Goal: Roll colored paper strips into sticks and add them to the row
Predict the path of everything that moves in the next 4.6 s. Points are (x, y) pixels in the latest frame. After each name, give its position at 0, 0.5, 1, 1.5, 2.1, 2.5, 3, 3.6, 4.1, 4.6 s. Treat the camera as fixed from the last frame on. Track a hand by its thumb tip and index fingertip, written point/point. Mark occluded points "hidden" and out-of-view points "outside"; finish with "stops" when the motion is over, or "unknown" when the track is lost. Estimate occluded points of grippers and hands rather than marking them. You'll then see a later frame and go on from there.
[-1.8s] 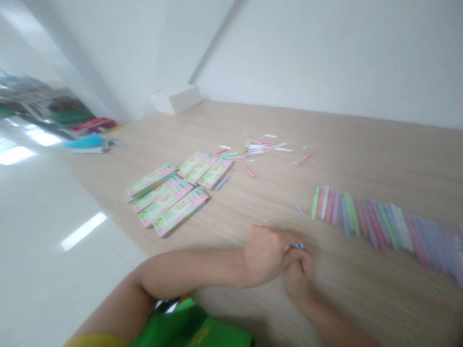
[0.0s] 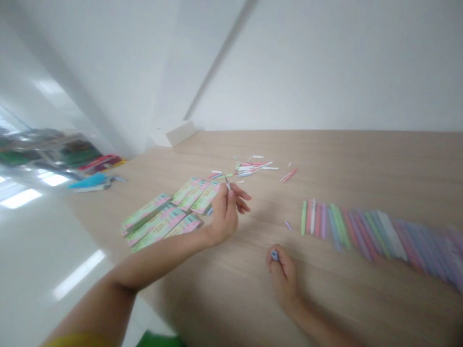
light blue pen barrel: (275, 254) (263, 257) (265, 262) (265, 261) (267, 255) (272, 252) (275, 254) (277, 295) (281, 264) (282, 273)
white pen refill with dark tip: (228, 186) (243, 239) (243, 244) (245, 243) (252, 241) (253, 242) (253, 241) (250, 237) (261, 228) (256, 224)
left hand: (231, 189)/(237, 190) (243, 237)/(250, 239) (244, 235)/(248, 240) (244, 240)/(254, 242) (258, 246)/(266, 246) (265, 245)/(263, 251) (263, 244)/(266, 247) (255, 243)/(263, 249) (267, 232)/(271, 240) (261, 222)/(266, 230)
right hand: (270, 258)/(271, 267) (263, 263)/(253, 264) (263, 262)/(264, 274) (263, 261)/(256, 260) (271, 259)/(264, 255) (274, 256)/(270, 261) (276, 257)/(274, 265) (284, 309)/(273, 305) (299, 259)/(298, 281) (312, 253)/(309, 257)

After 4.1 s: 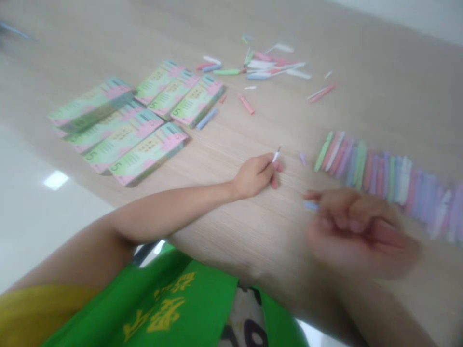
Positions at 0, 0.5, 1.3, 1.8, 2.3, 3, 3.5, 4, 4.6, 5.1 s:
light blue pen barrel: (311, 205) (309, 215) (305, 186) (303, 194) (278, 181) (254, 157) (278, 165) (282, 178) (268, 152) (282, 171)
white pen refill with dark tip: (275, 157) (269, 151) (280, 171) (286, 194) (273, 185) (239, 138) (272, 179) (270, 183) (249, 149) (266, 167)
left hand: (284, 163)/(282, 172) (279, 150)/(280, 161) (292, 187)/(289, 182) (290, 213)/(310, 198) (286, 195)/(284, 187) (247, 141)/(254, 147) (272, 176)/(282, 148) (282, 186)/(296, 163) (270, 155)/(275, 124) (277, 178)/(269, 164)
right hand: (349, 207)/(336, 229) (379, 203)/(379, 210) (315, 177)/(320, 180) (318, 177)/(323, 188) (288, 188)/(289, 182) (275, 179)/(266, 173) (280, 175)/(270, 178) (284, 175)/(277, 183) (283, 173)/(266, 175) (279, 172)/(278, 166)

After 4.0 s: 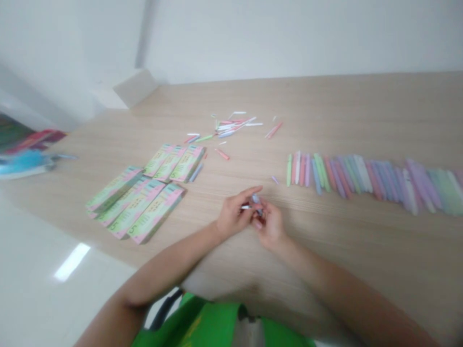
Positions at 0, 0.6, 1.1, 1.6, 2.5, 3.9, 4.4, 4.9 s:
light blue pen barrel: (256, 200) (239, 185) (256, 195) (257, 196) (273, 207) (269, 214) (265, 218) (247, 201)
white pen refill with dark tip: (247, 207) (224, 187) (244, 196) (218, 177) (237, 177) (257, 219) (255, 223) (237, 204)
left hand: (257, 207)/(258, 187) (240, 187)/(236, 166) (255, 201)/(246, 193) (225, 173)/(220, 173) (242, 181)/(245, 185) (262, 217)/(271, 209) (262, 218)/(269, 214) (248, 202)/(250, 205)
right hand: (258, 197)/(255, 205) (257, 197)/(246, 202) (253, 196)/(253, 192) (254, 196)/(257, 196) (262, 189)/(262, 203) (263, 195)/(259, 208) unknown

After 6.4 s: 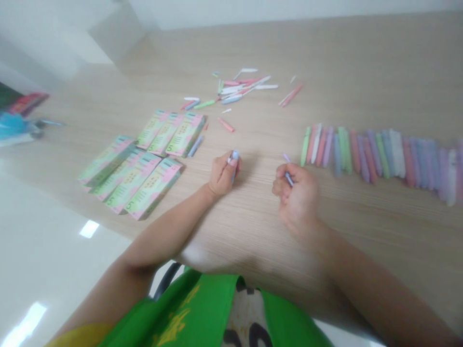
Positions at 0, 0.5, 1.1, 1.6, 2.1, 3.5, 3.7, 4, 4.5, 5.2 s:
light blue pen barrel: (235, 162) (251, 166) (272, 190) (268, 194) (254, 193) hidden hidden (264, 174) (243, 185) (255, 183)
white pen refill with dark tip: (230, 159) (241, 168) (259, 193) (258, 198) (241, 204) (216, 158) (206, 155) (214, 165) (220, 172) (241, 165)
thin blue pen part: (289, 179) (316, 173) hidden hidden hidden hidden hidden hidden hidden hidden
left hand: (237, 156)/(237, 170) (251, 169)/(259, 178) (268, 197)/(269, 208) (267, 204)/(265, 209) (252, 203)/(257, 202) (222, 149)/(228, 154) (219, 148)/(224, 155) (214, 147)/(216, 160) (221, 157)/(225, 167) (258, 166)/(266, 156)
right hand: (285, 164)/(283, 178) (308, 157)/(315, 170) (298, 167)/(284, 183) (280, 200)/(267, 192) (264, 235)/(265, 188) unknown

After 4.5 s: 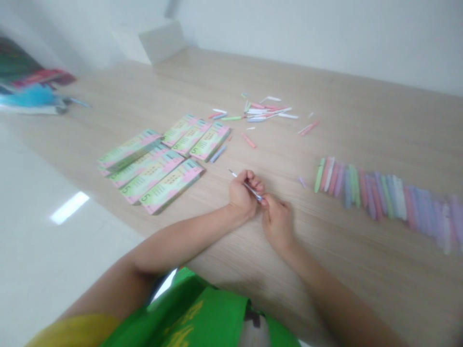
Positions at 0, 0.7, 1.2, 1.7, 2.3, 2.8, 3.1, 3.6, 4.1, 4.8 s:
light blue pen barrel: (260, 199) (273, 200) (282, 201) (270, 189) (284, 209) (290, 197) (293, 188) (292, 192) (289, 193) (294, 192)
white pen refill with dark tip: (243, 182) (266, 180) (274, 191) (260, 176) (262, 184) (258, 163) (260, 170) (270, 184) (274, 188) (270, 183)
left hand: (247, 169)/(250, 179) (285, 184)/(289, 177) (281, 188)/(278, 198) (270, 189)/(270, 196) (271, 190)/(274, 201) (251, 169)/(249, 171) (253, 174)/(249, 172) (261, 184)/(254, 186) (262, 186)/(258, 189) (261, 181)/(254, 183)
right hand: (263, 201)/(256, 201) (278, 201)/(266, 199) (295, 193)/(283, 192) (272, 213)/(280, 195) (283, 212)/(283, 201) (292, 197)/(287, 192) (298, 192)/(292, 184) (297, 195)/(293, 194) (293, 196)/(289, 194) (297, 195)/(295, 194)

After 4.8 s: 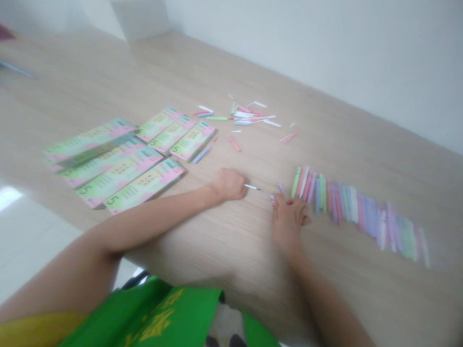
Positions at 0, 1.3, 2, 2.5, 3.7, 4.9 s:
light blue pen barrel: (273, 198) (279, 190) (311, 212) (296, 205) (264, 202) (272, 198)
white pen refill with dark tip: (251, 187) (238, 164) (235, 176) (228, 179) (247, 196) (246, 190)
thin blue pen part: hidden hidden hidden hidden (253, 226) (253, 197)
left hand: (243, 186)/(236, 187) (237, 165)/(228, 166) (225, 176)/(226, 172) (218, 182)/(233, 171) (248, 200)/(252, 189) (251, 195)/(254, 199)
right hand: (275, 200)/(273, 199) (298, 174)/(290, 183) (304, 210)/(308, 212) (296, 209)/(298, 206) (247, 196)/(246, 194) (262, 194)/(265, 202)

